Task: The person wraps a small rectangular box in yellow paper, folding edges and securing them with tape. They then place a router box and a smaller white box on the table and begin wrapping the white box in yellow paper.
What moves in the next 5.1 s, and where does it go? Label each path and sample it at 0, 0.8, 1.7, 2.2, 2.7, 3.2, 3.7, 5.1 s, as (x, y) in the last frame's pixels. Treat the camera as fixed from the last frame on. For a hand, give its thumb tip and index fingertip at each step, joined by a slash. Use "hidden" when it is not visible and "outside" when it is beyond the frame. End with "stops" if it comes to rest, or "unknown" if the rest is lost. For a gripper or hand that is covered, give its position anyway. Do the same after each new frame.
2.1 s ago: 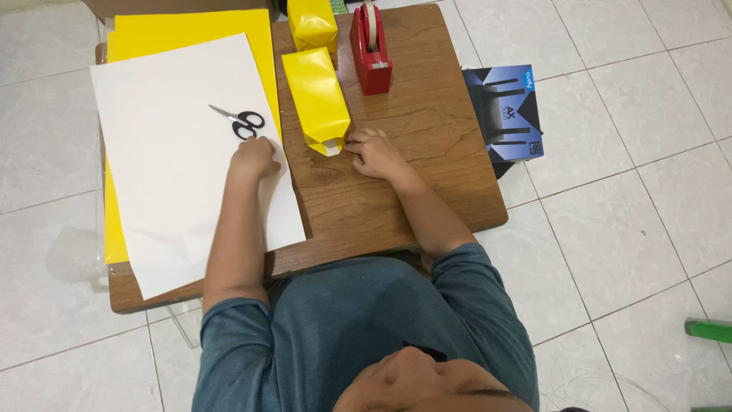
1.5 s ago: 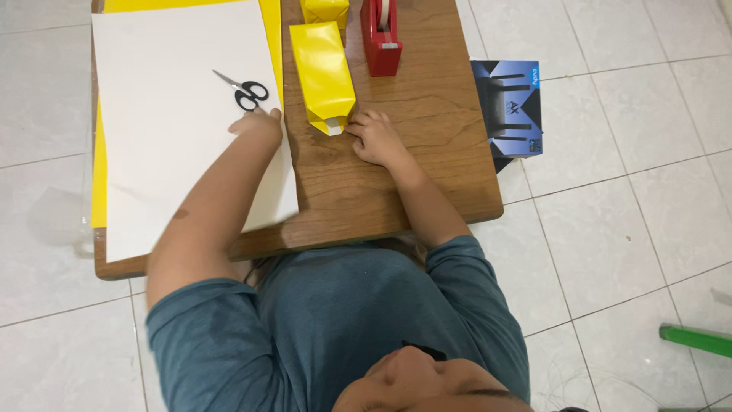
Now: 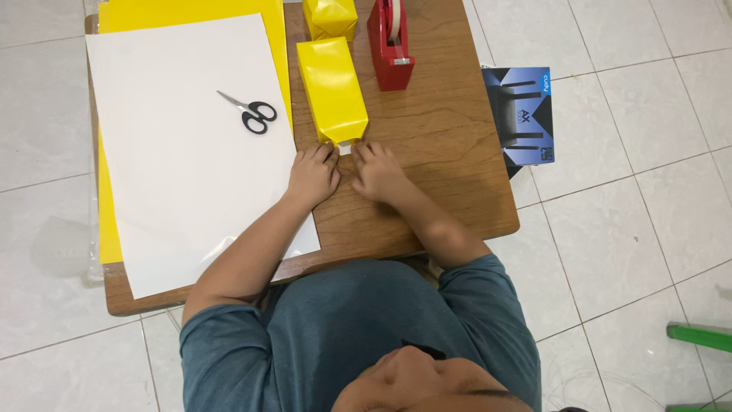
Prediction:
left hand: (335, 170)/(336, 151) (341, 170)/(330, 145) (341, 167)/(327, 143) (340, 165)/(335, 151) (338, 166)/(336, 153) (339, 169)/(340, 155) (328, 145)/(326, 144) (335, 141)/(338, 154)
right hand: (357, 181)/(356, 149) (365, 168)/(361, 143) (374, 154)/(364, 138) (362, 167)/(355, 147) (366, 165)/(357, 146) (365, 174)/(354, 148) (373, 120)/(367, 133) (358, 133)/(358, 151)

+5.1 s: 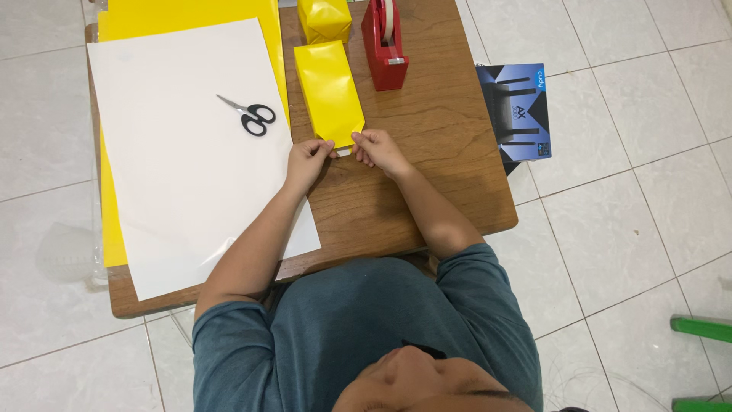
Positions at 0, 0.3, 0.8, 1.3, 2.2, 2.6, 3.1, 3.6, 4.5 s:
piece of clear tape: hidden hidden hidden hidden hidden (399, 48) (396, 65) (379, 116) (335, 142)
left hand: (331, 142)/(334, 154) (325, 141)/(333, 148) (315, 144)/(323, 142) (309, 139)/(313, 136) (312, 135)/(314, 133) (313, 135)/(315, 134) (311, 137)/(314, 134) (320, 144)/(317, 141) (337, 147)/(330, 139)
right hand: (353, 133)/(353, 151) (357, 133)/(354, 149) (412, 90)/(410, 83) (400, 52)/(398, 58) (392, 46)/(391, 51) (402, 48)/(402, 59) (397, 65)/(400, 79) (383, 117)/(384, 118) (343, 144)/(337, 138)

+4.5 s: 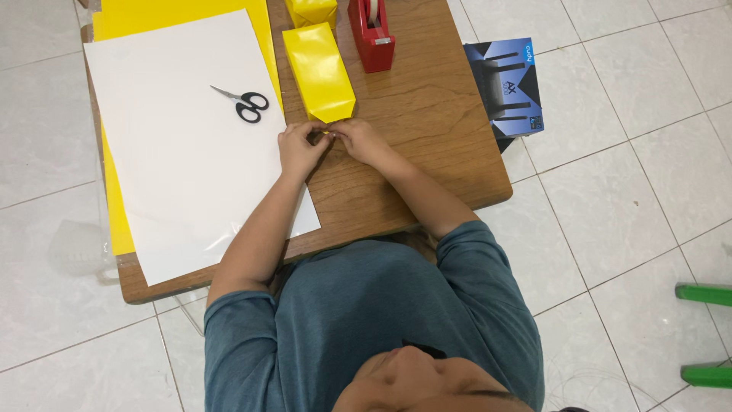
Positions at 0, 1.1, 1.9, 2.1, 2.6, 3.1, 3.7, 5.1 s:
left hand: (331, 138)/(324, 130) (325, 133)/(320, 131) (321, 133)/(315, 127) (321, 133)/(315, 126) (319, 131)/(315, 127) (314, 126)/(311, 121) (332, 127)/(294, 82) (317, 123)/(309, 93)
right hand: (337, 134)/(331, 129) (344, 129)/(347, 127) (342, 125)/(347, 115) (340, 124)/(344, 111) (342, 120)/(351, 110) (342, 124)/(341, 93) (343, 122)/(340, 92) (353, 123)/(348, 96)

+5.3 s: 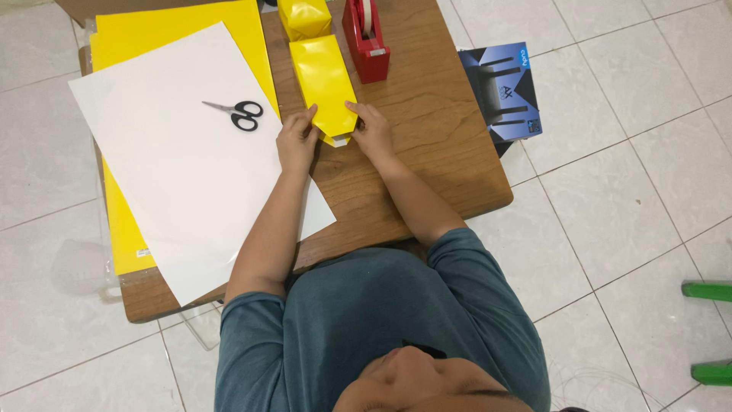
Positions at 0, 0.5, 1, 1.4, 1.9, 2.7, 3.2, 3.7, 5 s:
left hand: (317, 127)/(314, 105) (325, 129)/(316, 107) (329, 129)/(328, 113) (329, 128)/(328, 113) (330, 123)/(331, 109) (327, 129)/(329, 110) (331, 128)/(323, 103) stops
right hand: (349, 125)/(347, 102) (359, 117)/(355, 97) (346, 122)/(346, 105) (344, 120)/(345, 105) (346, 123)/(346, 104) (345, 126)/(341, 104) (352, 132)/(353, 98) (388, 39)/(387, 42) (384, 55)/(385, 65)

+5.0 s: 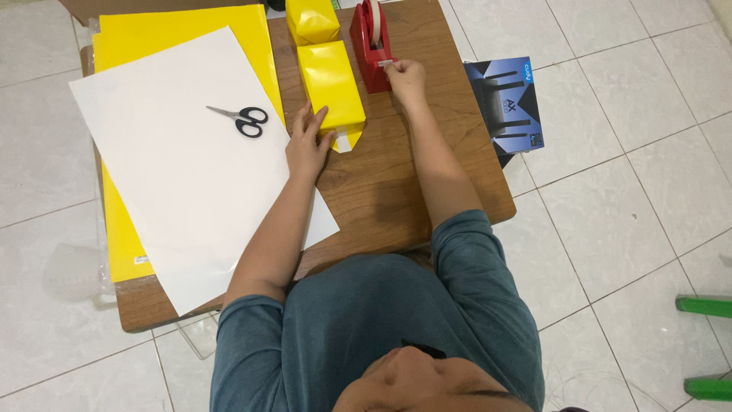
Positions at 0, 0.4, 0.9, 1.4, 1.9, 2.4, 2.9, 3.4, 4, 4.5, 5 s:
piece of clear tape: (384, 64) (386, 68) (388, 78) (365, 118) (346, 135) (344, 130) (343, 129) hidden hidden hidden hidden
right hand: (388, 65)/(388, 75) (388, 68)/(386, 76) (388, 75)/(395, 82) (366, 119)/(367, 114) (353, 142)/(351, 122) (345, 136)/(352, 124) (344, 133)/(349, 124) (343, 131)/(347, 122) (341, 130)/(346, 121) (343, 130)/(361, 107) (345, 127)/(354, 95)

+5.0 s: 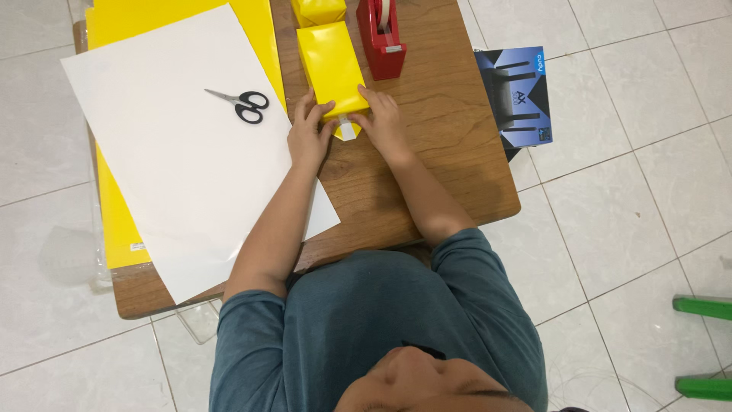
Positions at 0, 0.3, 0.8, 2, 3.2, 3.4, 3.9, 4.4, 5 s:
long box wrapped in yellow paper: (332, 72) (332, 74) (332, 74) (334, 77) (333, 76) (333, 75) (333, 93) (337, 107) (351, 117)
left hand: (335, 123)/(331, 107) (334, 122)/(331, 103) (330, 125)/(323, 100) (339, 146)/(336, 136) (335, 129)/(330, 128) (335, 127)/(330, 129) (337, 134)/(332, 133) (342, 140)/(336, 140) (345, 127)/(331, 119)
right hand: (350, 117)/(360, 83) (353, 119)/(361, 89) (365, 118)/(365, 95) (357, 138)/(358, 134) (360, 133)/(360, 129) (360, 127)/(363, 122) (361, 129)/(368, 128) (360, 132)/(371, 132) (368, 123)/(383, 109)

